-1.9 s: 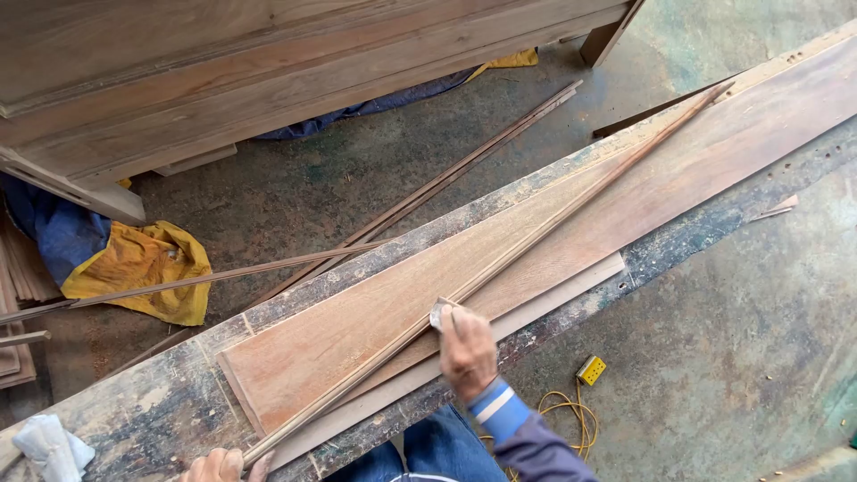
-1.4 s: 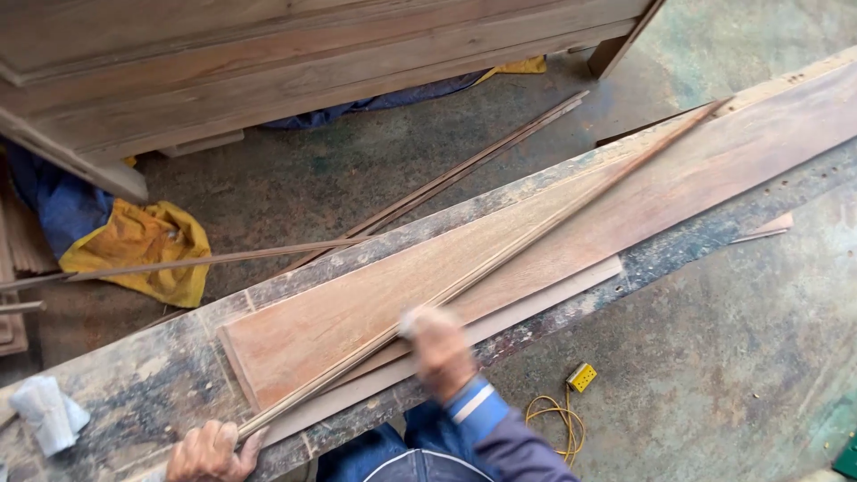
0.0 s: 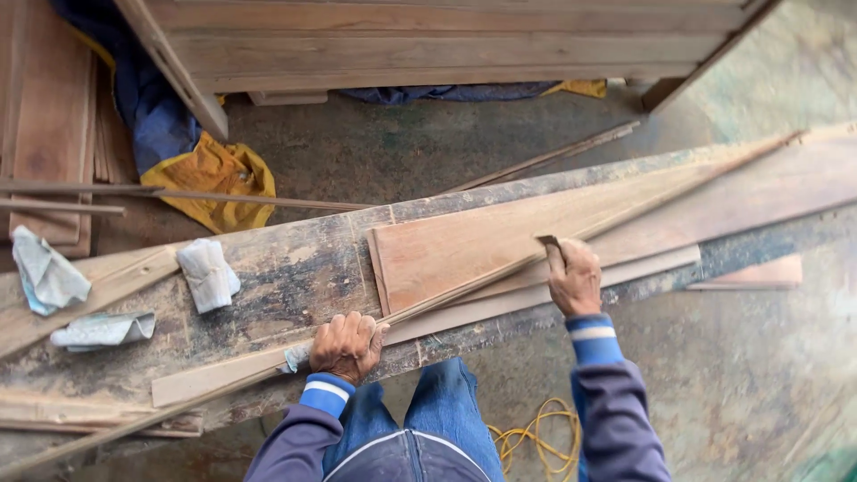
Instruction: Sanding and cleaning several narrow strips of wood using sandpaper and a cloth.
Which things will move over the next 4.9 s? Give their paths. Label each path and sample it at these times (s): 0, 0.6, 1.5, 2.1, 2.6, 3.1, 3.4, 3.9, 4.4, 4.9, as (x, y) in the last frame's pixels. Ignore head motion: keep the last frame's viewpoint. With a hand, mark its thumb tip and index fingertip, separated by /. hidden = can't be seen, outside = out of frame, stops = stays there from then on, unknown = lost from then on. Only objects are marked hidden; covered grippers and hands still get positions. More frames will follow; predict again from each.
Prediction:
small folded piece of sandpaper: (549, 244) (518, 259) (510, 268) (510, 270) (478, 285) (446, 293) (431, 303) (476, 281) (473, 288) (464, 294)
left hand: (386, 324)/(364, 330) (385, 310)/(377, 323) stops
right hand: (548, 246)/(546, 239) (519, 269)/(529, 258) (508, 274)/(515, 265) (507, 278)/(514, 269) (477, 293)/(485, 285) (449, 303)/(448, 298) (441, 307)/(436, 304) (476, 287)/(489, 277) (472, 292)/(484, 287) (464, 299)/(476, 294)

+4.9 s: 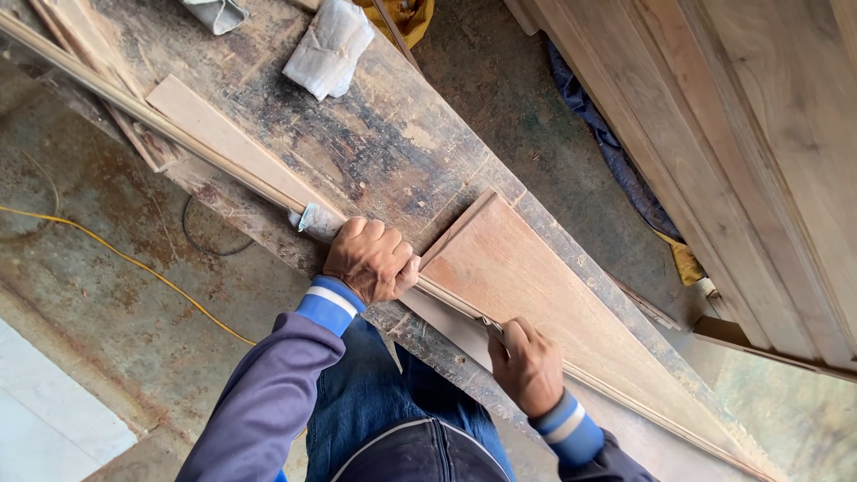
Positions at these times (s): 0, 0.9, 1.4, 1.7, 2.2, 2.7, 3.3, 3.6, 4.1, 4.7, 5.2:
small folded piece of sandpaper: (491, 327) (488, 326) (489, 325) (440, 297) (518, 343) (526, 344) (502, 330) (542, 355) (511, 336) (638, 393) (598, 370)
left hand: (415, 258)/(395, 260) (415, 258)/(396, 260) (412, 257)/(395, 259) (411, 257)/(394, 260) (413, 254)/(393, 259) (412, 254)/(392, 260) (412, 254)/(393, 258) (413, 256)/(393, 260) (412, 255)/(392, 258) (413, 281)/(384, 258) (414, 286)/(397, 258)
right hand: (487, 330)/(501, 340) (481, 330)/(493, 337) (479, 329)/(493, 337) (452, 312)/(464, 316) (512, 345)/(524, 352) (525, 351)/(537, 358) (506, 338)/(517, 345) (533, 362)/(547, 364) (519, 348)/(528, 350) (622, 396)/(643, 387) (576, 366)/(586, 355)

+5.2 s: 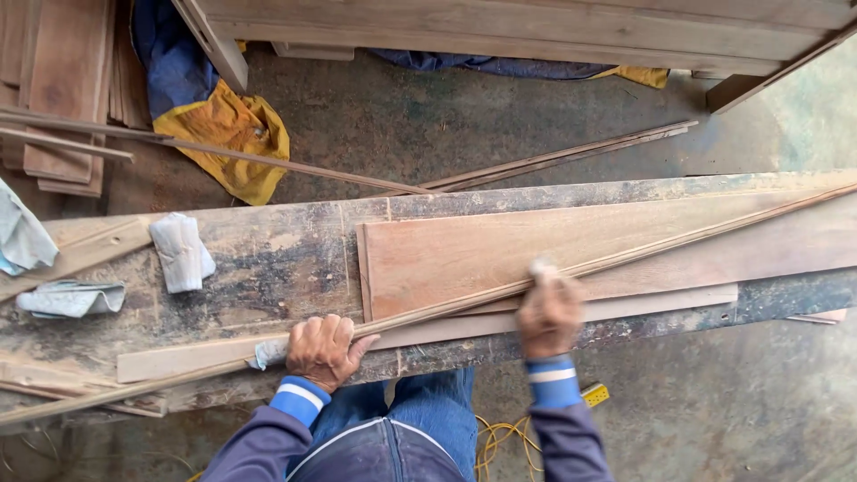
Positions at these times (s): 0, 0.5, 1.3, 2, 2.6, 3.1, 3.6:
bundle of long narrow wood strips: (402, 319) (401, 323) (400, 324) (400, 326) (379, 313) (505, 291) (537, 286)
small folded piece of sandpaper: (541, 272) (501, 297) (461, 313) (484, 289) (567, 259) (578, 267) (584, 268)
left hand: (375, 338)/(346, 334) (374, 339)/(346, 337) (371, 342)/(344, 340) (370, 344)/(343, 342) (322, 330)/(309, 325) (508, 308)/(502, 274) (513, 296)/(515, 271)
right hand: (525, 283)/(524, 270) (493, 314)/(492, 292) (477, 318)/(477, 301) (473, 311)/(476, 290) (556, 268)/(561, 252) (563, 278)/(574, 260) (576, 287)/(587, 264)

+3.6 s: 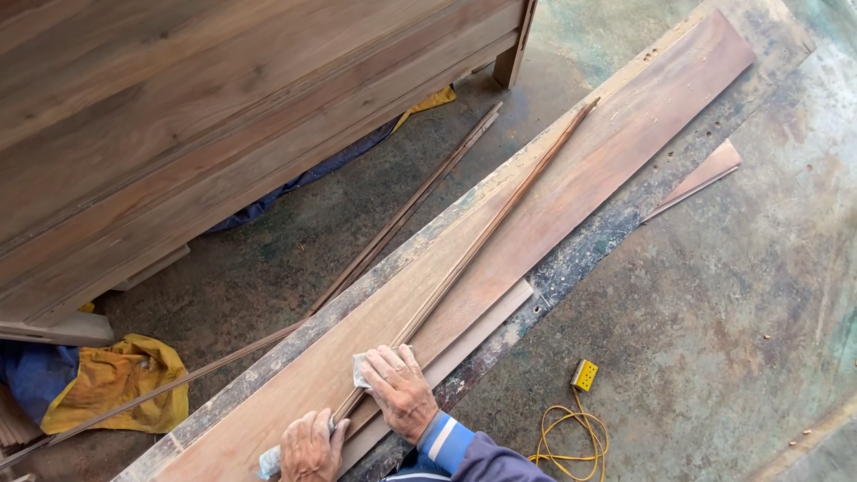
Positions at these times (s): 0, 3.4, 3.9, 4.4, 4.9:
small folded piece of sandpaper: (367, 368) (479, 190) (477, 195) (478, 207) (452, 233)
right hand: (372, 389)/(364, 365) (487, 199)/(479, 194) (481, 215)/(478, 203) (473, 235)/(469, 222) (446, 246)/(442, 242)

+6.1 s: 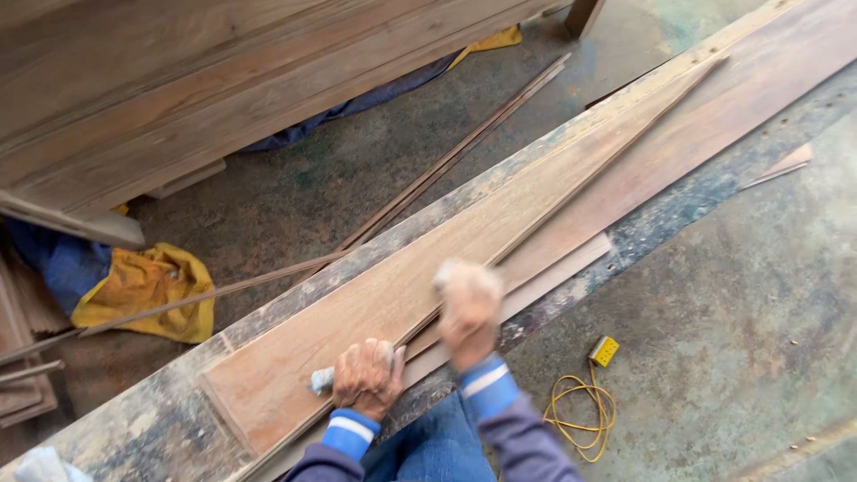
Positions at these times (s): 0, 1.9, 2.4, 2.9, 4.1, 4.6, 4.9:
bundle of long narrow wood strips: (391, 349) hidden hidden (397, 361) (380, 372) (376, 365) (383, 356)
small folded piece of sandpaper: (447, 277) (613, 129) (580, 174) (506, 263) (448, 294) (451, 283) (458, 272)
right hand: (448, 286)/(442, 276) (627, 125)/(617, 122) (588, 172)/(579, 164) (525, 264)/(513, 251) (459, 302)/(448, 292) (461, 295)/(456, 280) (462, 277)/(459, 267)

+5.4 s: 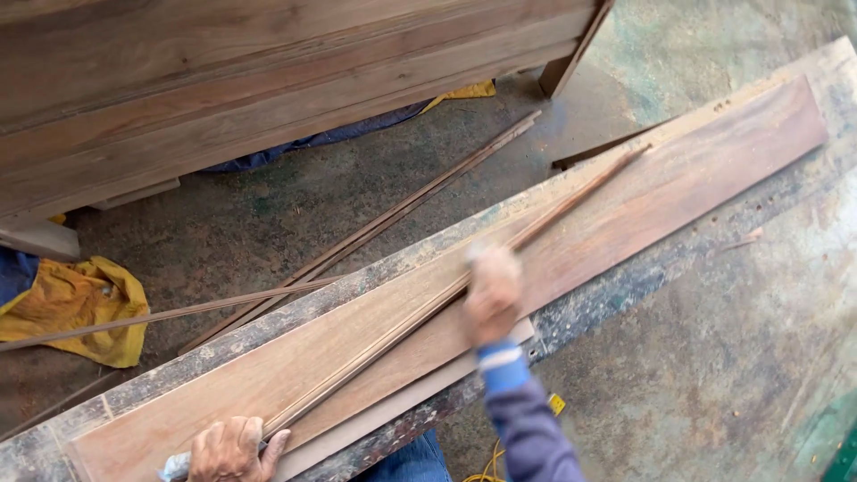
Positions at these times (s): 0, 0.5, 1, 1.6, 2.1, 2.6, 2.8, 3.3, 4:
bundle of long narrow wood strips: (279, 422) (292, 424) (278, 428) (270, 446) stops
small folded piece of sandpaper: (477, 254) (488, 254) (478, 254) (378, 381) (368, 376) (354, 390) (338, 403) (317, 423) (363, 384)
left hand: (287, 434)/(258, 423) (293, 434)/(262, 425) (289, 434)/(260, 427) (290, 444)/(260, 439) stops
right hand: (469, 273)/(460, 268) (484, 273)/(479, 258) (474, 274)/(465, 260) (407, 376)/(375, 371) (389, 368)/(365, 365) (376, 383)/(347, 377) (365, 395)/(331, 390) (344, 412)/(315, 404) (387, 373)/(358, 367)

